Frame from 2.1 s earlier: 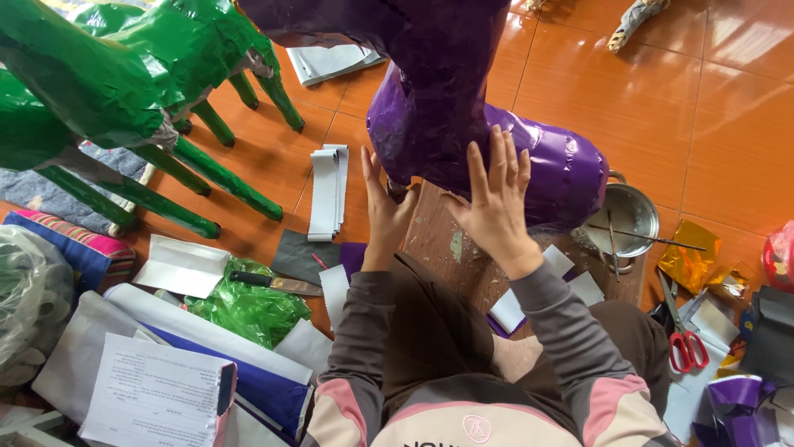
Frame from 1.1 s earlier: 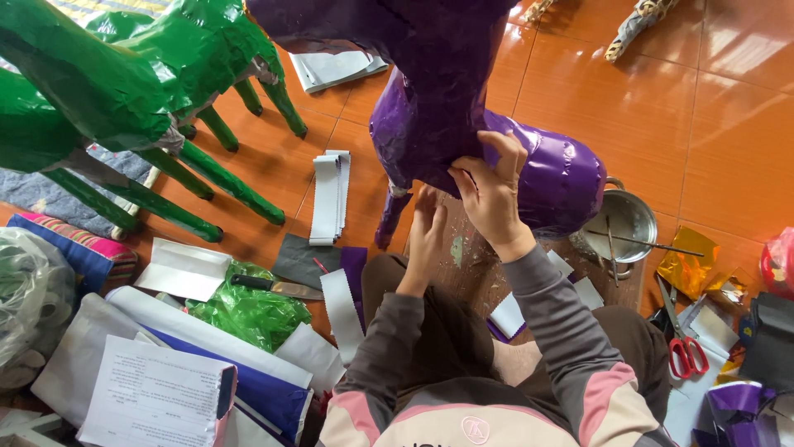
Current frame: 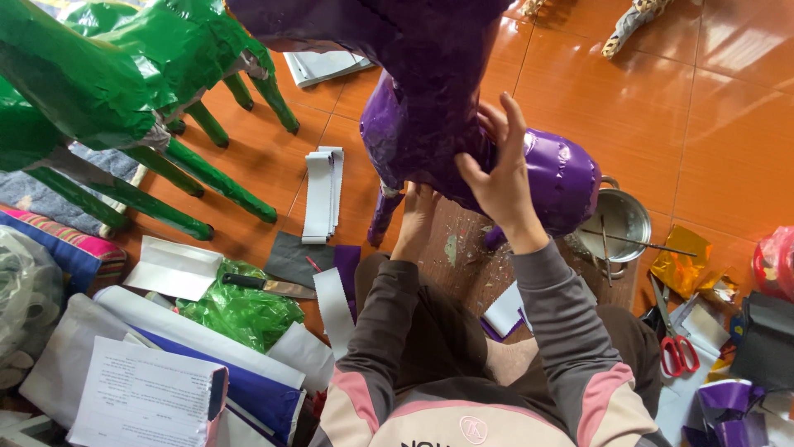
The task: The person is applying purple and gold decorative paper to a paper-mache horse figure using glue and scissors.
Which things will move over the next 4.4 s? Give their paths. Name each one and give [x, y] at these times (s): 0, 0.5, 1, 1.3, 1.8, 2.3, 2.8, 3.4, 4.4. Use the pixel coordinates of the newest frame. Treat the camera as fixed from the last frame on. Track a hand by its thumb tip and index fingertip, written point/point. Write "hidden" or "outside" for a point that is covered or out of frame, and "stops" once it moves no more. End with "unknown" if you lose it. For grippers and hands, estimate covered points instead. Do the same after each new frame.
purple paper-mache horse: [459, 130] [455, 133] [439, 133] [439, 133] [476, 152] [487, 150] [475, 145] [451, 136] [457, 135]
wooden-handled glue brush: [605, 251] [605, 251] [605, 251] [605, 251] [605, 251] [605, 251] [605, 251] [588, 243] [455, 228]
left hand: [425, 174]/[427, 156] [440, 183]/[436, 166] [430, 207]/[423, 187] [370, 244]/[366, 234] [389, 219]/[355, 196] [382, 215]/[363, 197] [394, 218]/[358, 195] [397, 211]/[394, 196] [402, 199]/[402, 189]
right hand: [460, 156]/[504, 93] [535, 284]/[528, 273] [523, 302]/[521, 292] [520, 283]/[523, 269] [470, 233]/[476, 225] [478, 219]/[482, 214] [545, 232]/[545, 224] [599, 269]/[597, 260] [482, 261]/[476, 249]

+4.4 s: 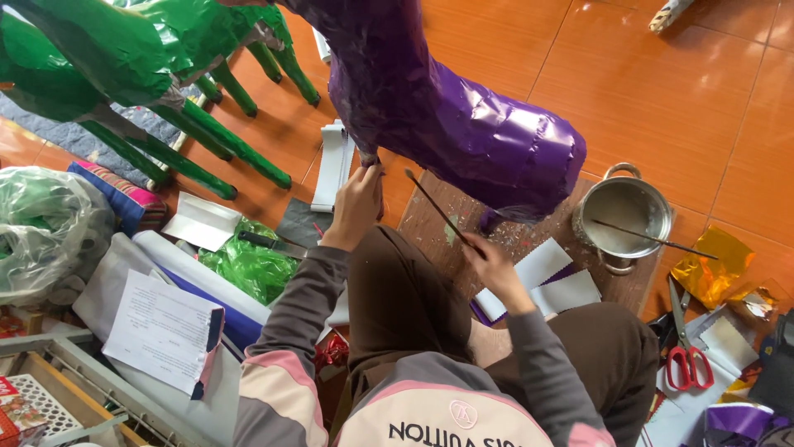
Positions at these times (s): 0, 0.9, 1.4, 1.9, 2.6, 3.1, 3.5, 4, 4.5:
purple paper-mache horse: [437, 114] [440, 112] [442, 114] [427, 108] [437, 118] [429, 128] [409, 113] [415, 123] [441, 112]
wooden-handled glue brush: [440, 211] [410, 198] [418, 210] [624, 238] [616, 242] stops
left hand: [380, 177]/[381, 167] [368, 174]/[369, 164] [368, 177]/[367, 165] [380, 171]/[350, 142] [383, 180]/[365, 149] [381, 176]/[368, 158] [380, 168]/[375, 164] [376, 168]/[370, 158] [371, 172]/[348, 139]
right hand: [465, 248]/[463, 235] [441, 236]/[431, 230] [446, 245]/[436, 239] [626, 276]/[632, 266] [374, 181]/[378, 161] [381, 175]/[380, 171] [369, 165]/[365, 164] [391, 156]/[389, 139] [394, 181]/[399, 160]

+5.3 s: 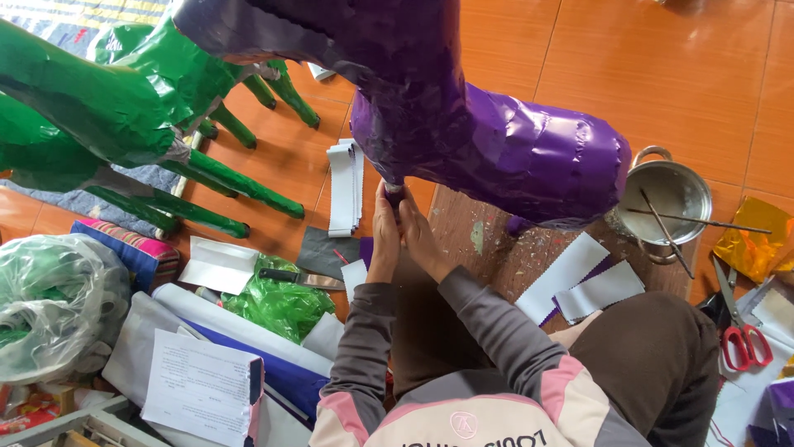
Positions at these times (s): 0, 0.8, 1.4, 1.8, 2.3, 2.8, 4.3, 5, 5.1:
purple paper-mache horse: [465, 137] [456, 134] [445, 124] [442, 134] [452, 147] [458, 148] [452, 129] stops
left hand: [378, 198]/[387, 174] [371, 193]/[385, 170] [376, 189]/[388, 178] [377, 193]/[387, 179] [367, 196]/[378, 176] [368, 192]/[384, 169] [390, 244]/[385, 236] [400, 236]/[395, 237] [400, 237]/[396, 238]
right hand: [406, 203]/[400, 182] [397, 209]/[395, 179] [414, 203]/[407, 179] [408, 204]/[401, 190] [406, 209]/[394, 191] [404, 211]/[406, 185] [473, 259]/[471, 253] [405, 218]/[408, 219] [413, 219]/[415, 221]

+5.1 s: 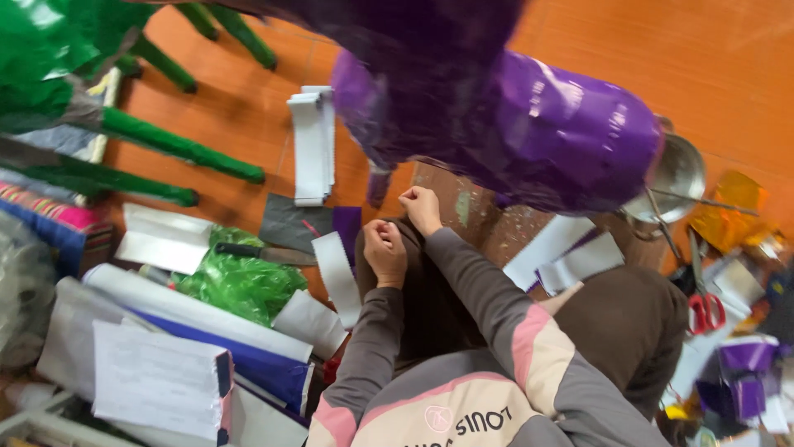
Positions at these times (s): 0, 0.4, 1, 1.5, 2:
purple paper-mache horse: [490, 114] [490, 114] [490, 114] [490, 114] [511, 119]
left hand: [392, 223]/[386, 224] [384, 220]/[379, 220] [381, 236]/[378, 228] [410, 243]/[407, 240] [418, 238]/[413, 239]
right hand: [400, 197]/[403, 199] [452, 239]/[454, 240] [514, 277]/[516, 251] [444, 211]/[439, 191] [370, 156]/[379, 143]

